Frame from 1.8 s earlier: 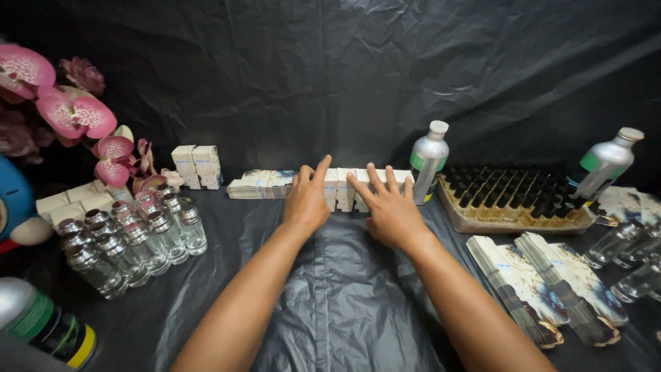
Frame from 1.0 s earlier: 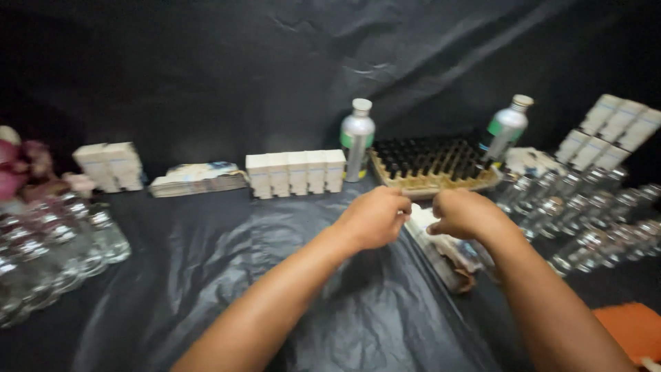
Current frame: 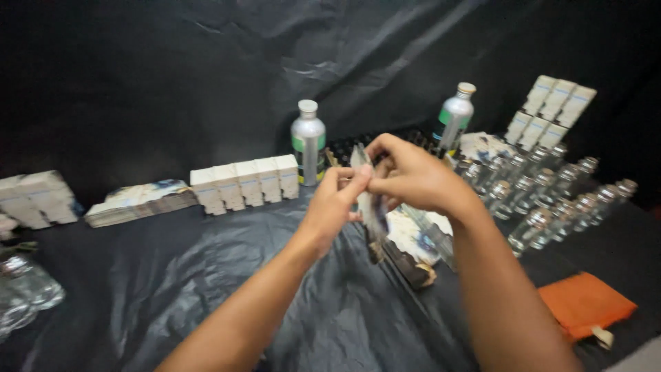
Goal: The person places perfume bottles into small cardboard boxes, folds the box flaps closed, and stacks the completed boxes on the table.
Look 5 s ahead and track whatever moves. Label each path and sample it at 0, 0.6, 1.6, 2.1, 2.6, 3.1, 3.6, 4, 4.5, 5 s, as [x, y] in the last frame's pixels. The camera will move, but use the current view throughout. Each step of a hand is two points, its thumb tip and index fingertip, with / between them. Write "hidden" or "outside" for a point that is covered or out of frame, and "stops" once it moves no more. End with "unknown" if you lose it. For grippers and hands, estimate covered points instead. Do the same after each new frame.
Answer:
small patterned cardboard perfume box: [370, 205] [267, 220] [245, 220] [243, 221] [241, 220] [236, 220] [251, 227] [268, 257] [250, 219] [242, 230]
left hand: [371, 166]/[360, 176] [264, 204]/[258, 195] [239, 211]/[235, 215] [235, 209]/[235, 213] [230, 207]/[228, 209] [225, 203]/[221, 207] [192, 200]/[140, 186] [252, 260]/[248, 243] [241, 225]/[230, 208] [233, 208]/[225, 227]
right hand: [366, 190]/[367, 164] [265, 216]/[268, 180] [246, 202]/[253, 204] [246, 204]/[255, 209] [243, 224]/[252, 224] [242, 246]/[252, 242] [254, 221]/[253, 213] [248, 245]/[247, 216] [250, 201]/[258, 199] [243, 212]/[251, 212]

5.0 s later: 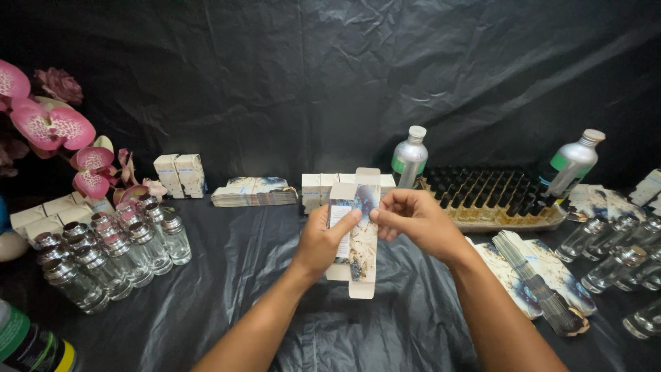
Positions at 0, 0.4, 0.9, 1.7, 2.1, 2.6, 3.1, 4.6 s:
small patterned cardboard perfume box: [353, 232] [349, 228] [351, 227] [351, 233] [348, 230] [358, 231] [369, 242] [382, 253]
left hand: [367, 210]/[357, 225] [355, 206]/[352, 222] [356, 205]/[352, 223] [362, 210]/[357, 228] [357, 209]/[348, 228] [374, 219]/[360, 210] [389, 257]/[371, 226] [398, 270]/[373, 220]
right hand: [371, 215]/[375, 217] [362, 252]/[369, 248] [366, 236]/[370, 237] [365, 242]/[371, 243] [363, 242]/[370, 239] [371, 218]/[366, 220] [395, 180]/[381, 191] [393, 202]/[378, 203]

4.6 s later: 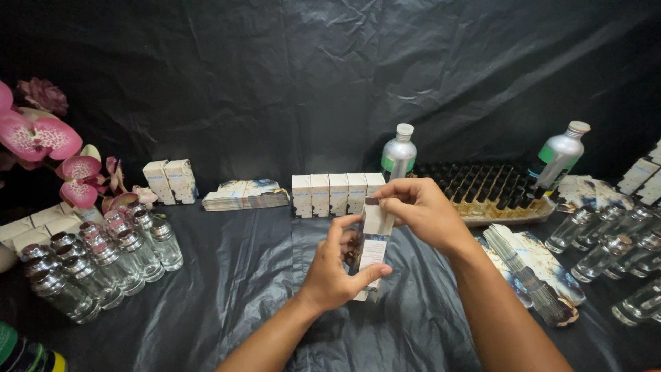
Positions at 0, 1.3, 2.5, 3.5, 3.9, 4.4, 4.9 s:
small patterned cardboard perfume box: [373, 252] [353, 256] [339, 261] [337, 259] [336, 258] [338, 265] [332, 261]
left hand: [389, 269]/[363, 220] [370, 271]/[341, 228] [357, 277]/[323, 236] [355, 274]/[323, 225] [354, 271]/[322, 220] [358, 274]/[340, 240] [349, 261]/[323, 231]
right hand: [382, 201]/[368, 203] [345, 204]/[349, 212] [346, 208]/[329, 210] [343, 197]/[346, 197] [341, 222]/[345, 209] [342, 208]/[329, 207] [334, 225]/[340, 226]

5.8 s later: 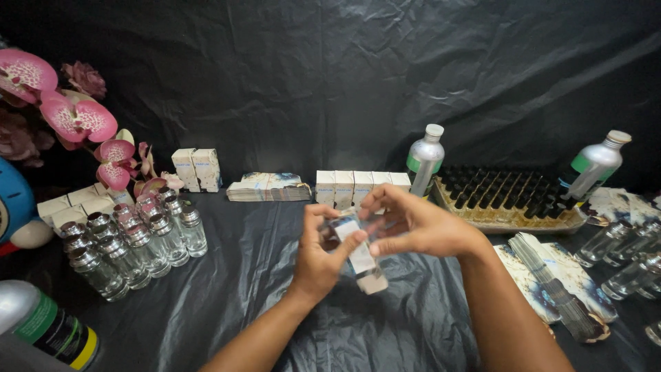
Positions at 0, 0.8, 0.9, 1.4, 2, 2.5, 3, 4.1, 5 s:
small patterned cardboard perfume box: [356, 246] [365, 234] [368, 236] [406, 241] [466, 243] [472, 242] [408, 242] [345, 254] [344, 252]
small perfume bottle with black cap: hidden hidden hidden hidden hidden [540, 214] [458, 184] hidden hidden
left hand: [365, 237]/[339, 219] [370, 264]/[359, 236] [373, 267]/[362, 235] [410, 258]/[396, 235] [473, 260]/[454, 235] [480, 261]/[462, 235] [415, 258]/[405, 233] [351, 267]/[343, 239] [349, 258]/[333, 226]
right hand: [367, 260]/[361, 213] [375, 243]/[374, 176] [376, 244]/[373, 181] [438, 232]/[422, 195] [538, 217]/[533, 209] [546, 214]/[541, 210] [474, 174]/[471, 162] [347, 237]/[345, 234] [351, 230]/[351, 219]

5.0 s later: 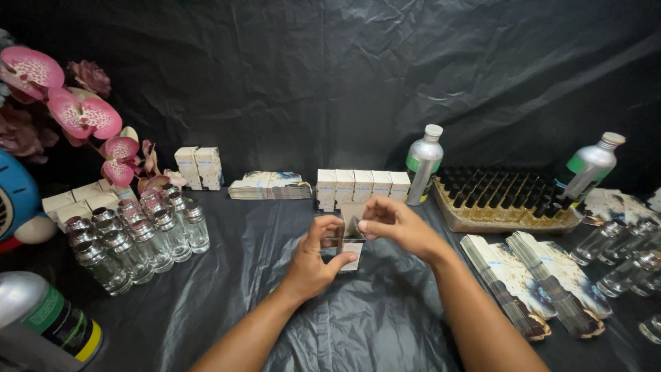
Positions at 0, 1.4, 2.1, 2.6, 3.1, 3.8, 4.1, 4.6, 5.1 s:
left hand: [357, 255]/[340, 223] [359, 257]/[364, 234] stops
right hand: [359, 228]/[358, 217] [343, 214]/[343, 211] [355, 212]/[349, 210] [357, 211]/[349, 209] [358, 212]/[349, 208] [346, 213]/[346, 212] [355, 212]/[349, 209] stops

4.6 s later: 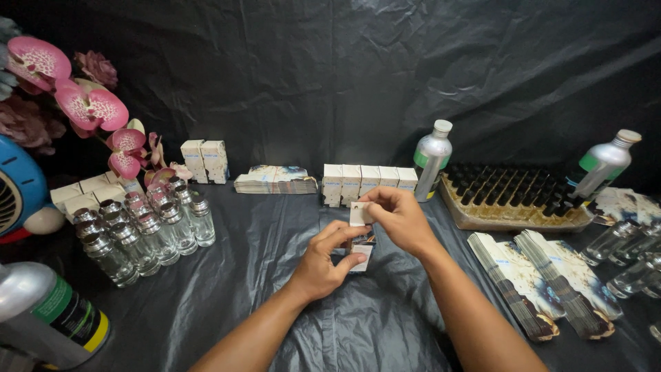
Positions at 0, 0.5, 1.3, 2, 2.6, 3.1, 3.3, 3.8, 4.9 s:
small patterned cardboard perfume box: [360, 249] [359, 249] [358, 248] [360, 244] [342, 229] [308, 181] [311, 182] [314, 183] [333, 181]
left hand: [367, 256]/[370, 230] [366, 255]/[369, 229] [363, 255]/[348, 232] [356, 248]/[342, 227] [346, 242]/[335, 210] [310, 187]/[311, 159] [313, 186]/[314, 161] [314, 187]/[317, 164] [333, 171]/[335, 166]
right hand: [363, 205]/[356, 203] [360, 205]/[356, 204] [362, 238]/[363, 231] [366, 247]/[354, 229] [362, 224]/[364, 213] [377, 205]/[373, 170] [377, 207]/[373, 169] [376, 211]/[371, 171] [405, 190]/[399, 167]

